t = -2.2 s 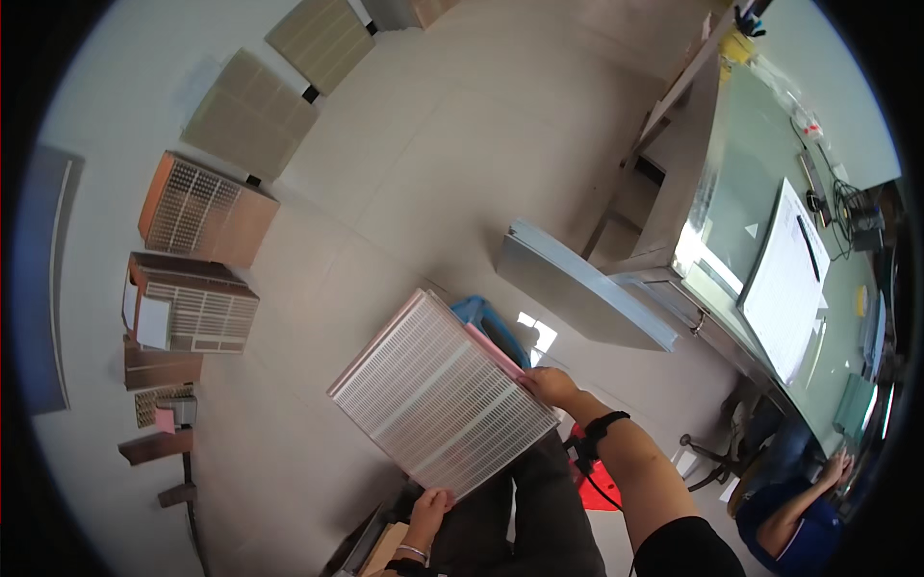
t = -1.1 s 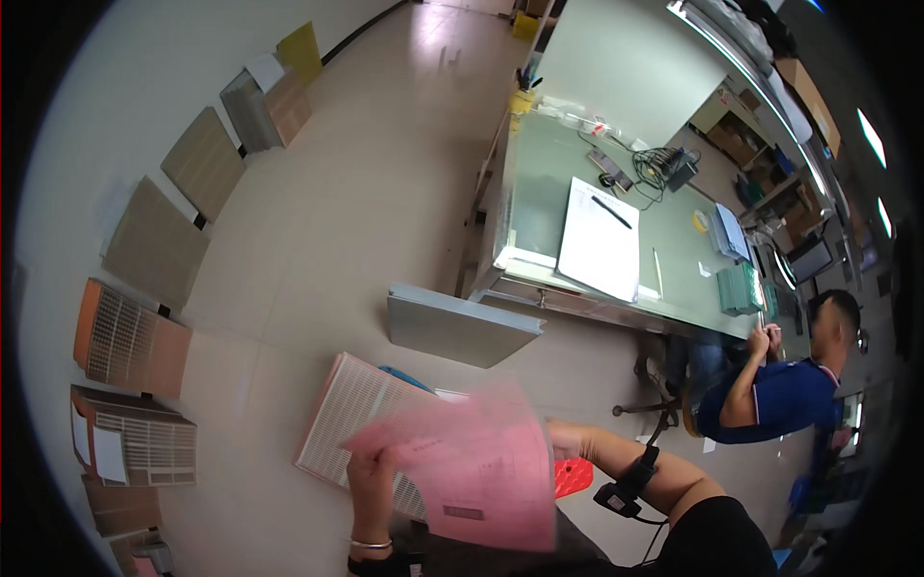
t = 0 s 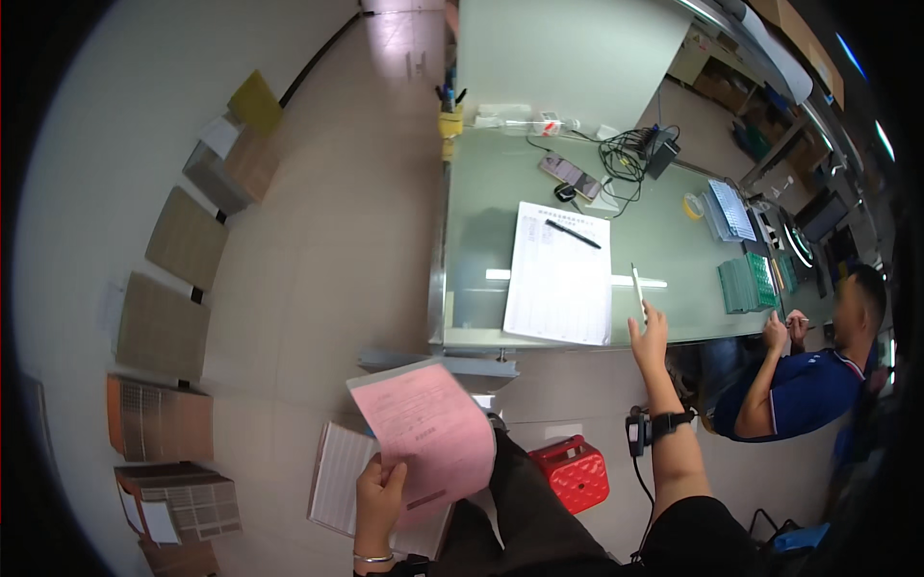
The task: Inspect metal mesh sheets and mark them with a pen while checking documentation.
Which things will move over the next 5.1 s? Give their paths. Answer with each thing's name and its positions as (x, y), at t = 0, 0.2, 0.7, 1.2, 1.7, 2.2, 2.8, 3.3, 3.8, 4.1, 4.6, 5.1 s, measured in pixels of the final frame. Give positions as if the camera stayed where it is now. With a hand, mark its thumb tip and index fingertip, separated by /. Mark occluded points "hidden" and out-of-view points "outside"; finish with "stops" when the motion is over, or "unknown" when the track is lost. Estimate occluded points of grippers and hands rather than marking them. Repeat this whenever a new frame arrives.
pink document in plastic sleeve: (426, 436) (447, 394) (459, 353) (448, 344) (453, 340) (460, 333) (468, 312) (467, 313) (470, 311) (469, 312) (450, 320) (429, 352)
black pen: (573, 234) (573, 234) (572, 234) (633, 251) (595, 251) (599, 252) (597, 258) (597, 258) (600, 259) (598, 258) (545, 286) (531, 298)
slim white pen-like tool: (638, 293) (637, 285) (632, 238) stops
left hand: (404, 467)/(401, 452) (412, 426)/(409, 409) (419, 371)/(416, 354) (404, 359)/(402, 347) (406, 356)/(405, 342) (413, 340)/(408, 338) (429, 323)/(413, 323) (429, 324)/(414, 324) (429, 324)/(414, 322) (429, 325)/(414, 323) (406, 342)/(406, 345) (389, 379)/(396, 382)
right hand: (636, 321)/(646, 302) (636, 305)/(644, 289) (587, 255)/(590, 238) (618, 251)/(620, 245) (590, 257)/(590, 240) (573, 258)/(578, 260) (573, 264)/(580, 267) (573, 266)/(581, 267) (576, 265)/(583, 268) (575, 266)/(583, 269) (540, 282)/(534, 268) (528, 292)/(514, 279)

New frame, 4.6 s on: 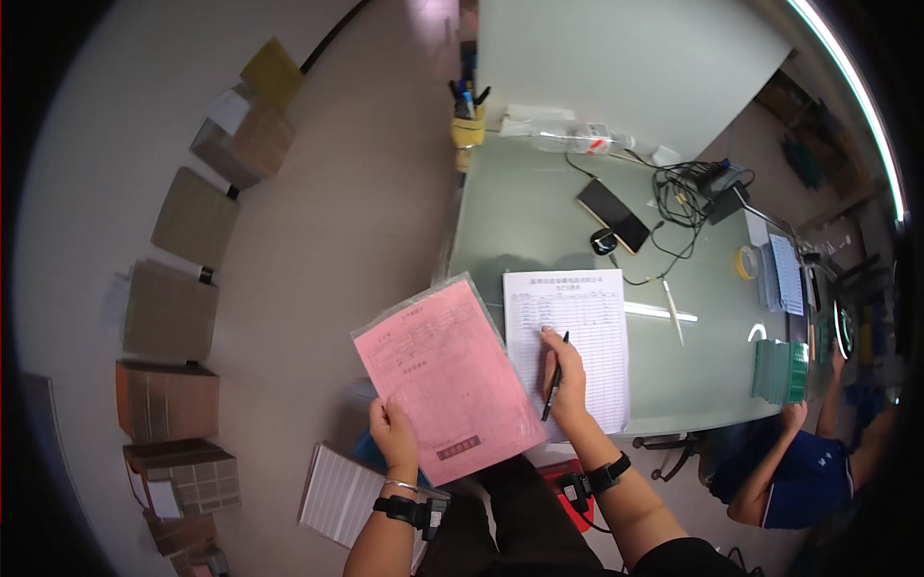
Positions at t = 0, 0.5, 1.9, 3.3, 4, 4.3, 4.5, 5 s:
pink document in plastic sleeve: (446, 378) (416, 418) (436, 421) stops
black pen: (554, 376) (542, 382) (572, 337) (573, 339) (590, 331) (592, 332) (586, 334) (584, 334)
left hand: (394, 400)/(394, 401) (371, 441)/(379, 444) (389, 444)/(397, 442) stops
right hand: (554, 354)/(549, 338) (538, 364)/(524, 348) (539, 334)/(547, 337) (541, 332)/(550, 336) (556, 327)/(563, 330) (562, 325)/(569, 330) (553, 327)/(562, 331) (551, 329)/(561, 332)

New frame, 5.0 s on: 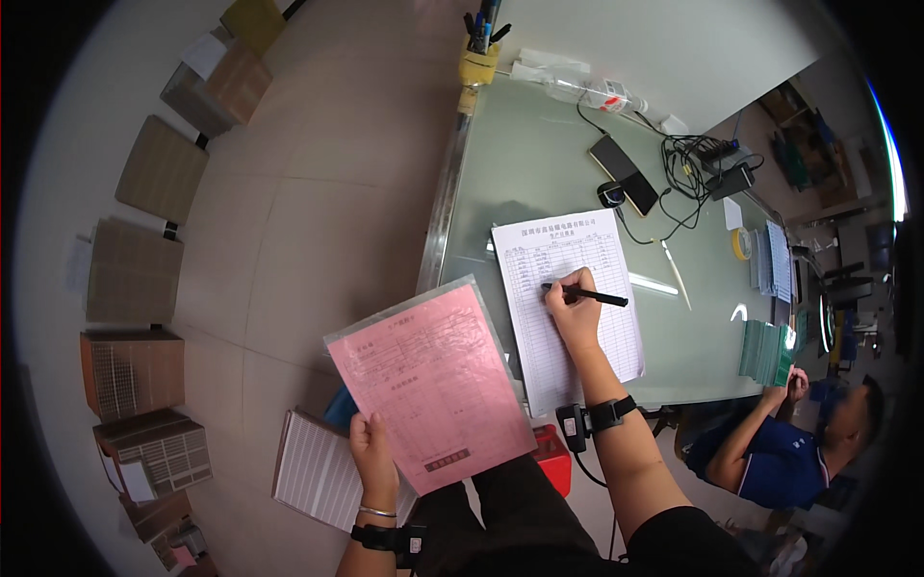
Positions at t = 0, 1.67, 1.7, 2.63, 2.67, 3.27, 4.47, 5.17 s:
black pen: (588, 294) (594, 289) (595, 289) (597, 289) (597, 289) (604, 284) (628, 282) (644, 279)
right hand: (552, 286)/(563, 290) (561, 281)/(570, 286) (561, 280)/(570, 285) (563, 283)/(572, 289) (562, 283)/(572, 289) (574, 278)/(580, 285) (598, 272)/(605, 280) (615, 269)/(620, 277)

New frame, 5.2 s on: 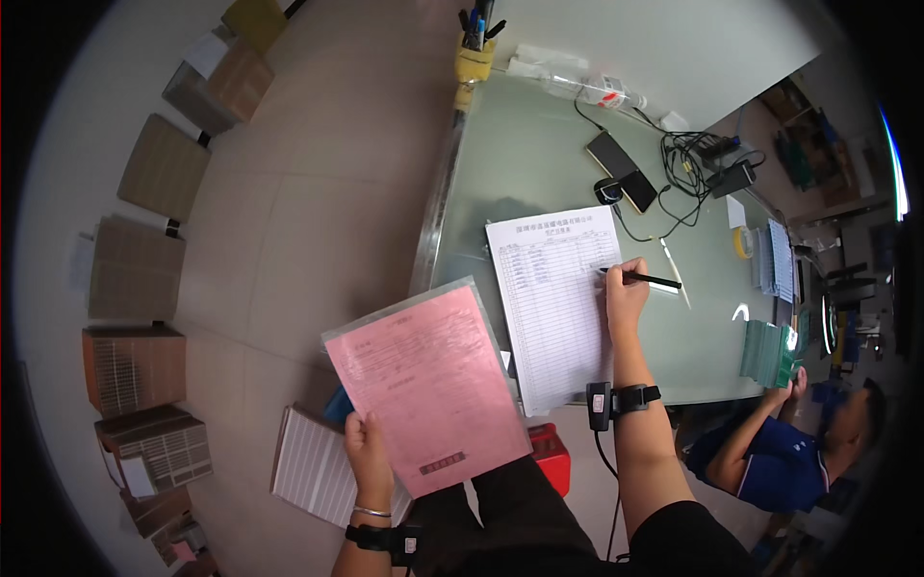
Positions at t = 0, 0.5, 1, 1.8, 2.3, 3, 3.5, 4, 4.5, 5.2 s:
pink document in plastic sleeve: (427, 387) (450, 373) (455, 373) (452, 371) (453, 372) (470, 328) (499, 303) stops
black pen: (642, 277) (641, 277) (643, 275) (646, 277) (646, 278) (603, 378) (600, 356) (600, 349) (595, 349) (604, 365)
left hand: (372, 415)/(379, 410) (391, 403)/(398, 395) (397, 402)/(403, 394) (393, 399)/(399, 392) (392, 400)/(398, 391) (420, 365)/(424, 358) (516, 401)/(515, 364) (511, 400)/(519, 366) unknown
right hand: (613, 267)/(618, 275) (614, 266)/(619, 273) (614, 265)/(621, 273) (617, 266)/(623, 273) (618, 266)/(625, 274) (582, 364)/(579, 335) (584, 350)/(608, 319) (586, 345)/(603, 314) (585, 341)/(598, 317) (581, 341)/(583, 344)

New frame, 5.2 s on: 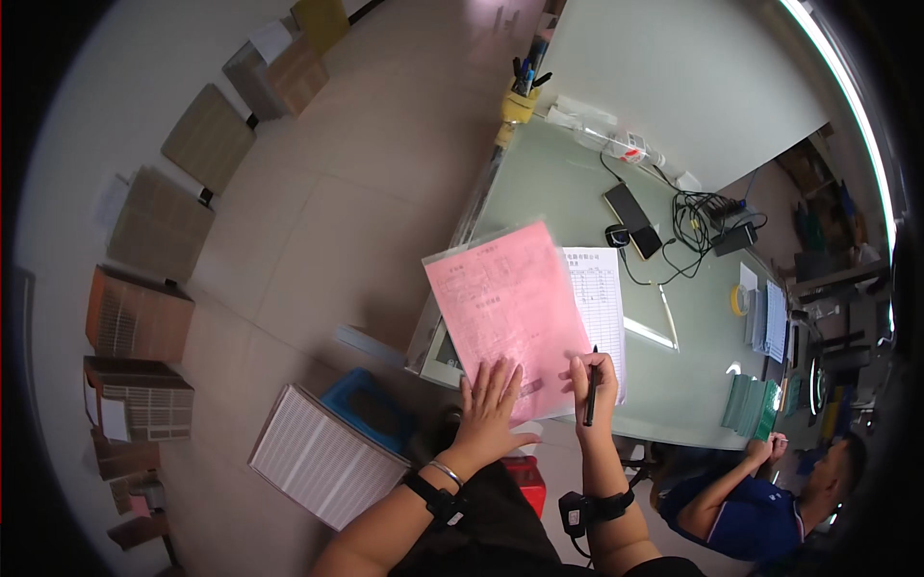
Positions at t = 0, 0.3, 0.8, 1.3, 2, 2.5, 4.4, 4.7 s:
pink document in plastic sleeve: (507, 317) (517, 321) (534, 327) (548, 327) stops
black pen: (592, 387) (605, 404) (547, 363) (559, 358) (556, 357) (560, 356) (570, 354) (574, 354)
left hand: (532, 431)/(518, 369) (508, 407)/(517, 371) (473, 390)/(486, 374) (477, 383)/(495, 371) (475, 383)/(495, 373) (475, 383)/(494, 372) (476, 383)/(493, 373) (482, 386)/(497, 373)
right hand: (574, 361)/(576, 365) (587, 364)/(573, 361) (523, 347)/(524, 332) (531, 345)/(538, 350) (528, 346)/(537, 351) (533, 343)/(542, 350) (541, 342)/(550, 348) (544, 343)/(552, 349)

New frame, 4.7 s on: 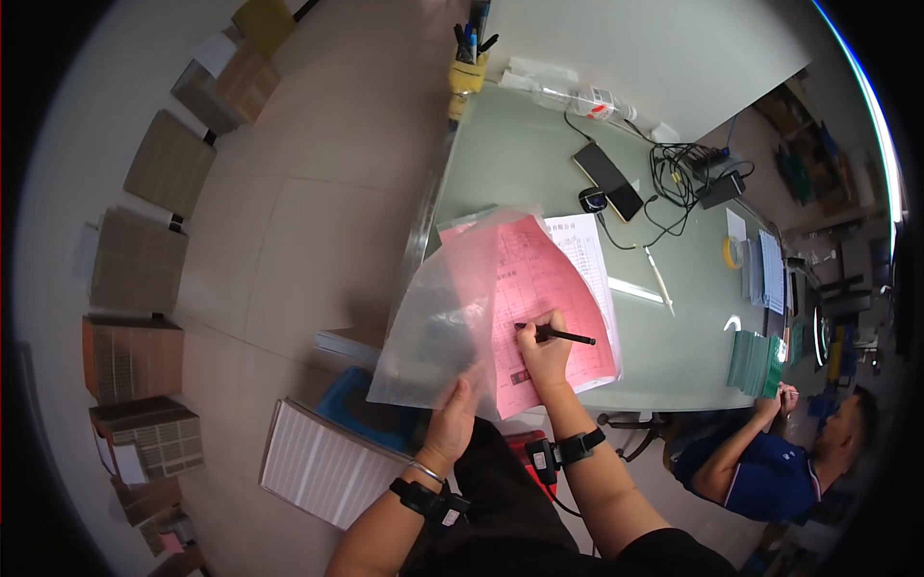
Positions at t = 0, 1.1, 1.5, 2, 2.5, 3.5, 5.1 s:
stack of copper mesh sheets: (333, 466) (335, 464) (344, 461) (362, 435) (358, 421) (321, 434) (346, 456)
left hand: (463, 381)/(478, 364) (362, 528)/(357, 522) (357, 544)/(359, 537) (353, 542)/(358, 528) (350, 531)/(352, 518) (357, 528)/(350, 523) (398, 553)/(380, 543)
right hand: (524, 325)/(533, 330) (557, 407)/(545, 388) (519, 453)/(511, 437) (494, 437)/(484, 424) (465, 394)/(453, 383) (398, 440)/(388, 425) (434, 464)/(424, 455)

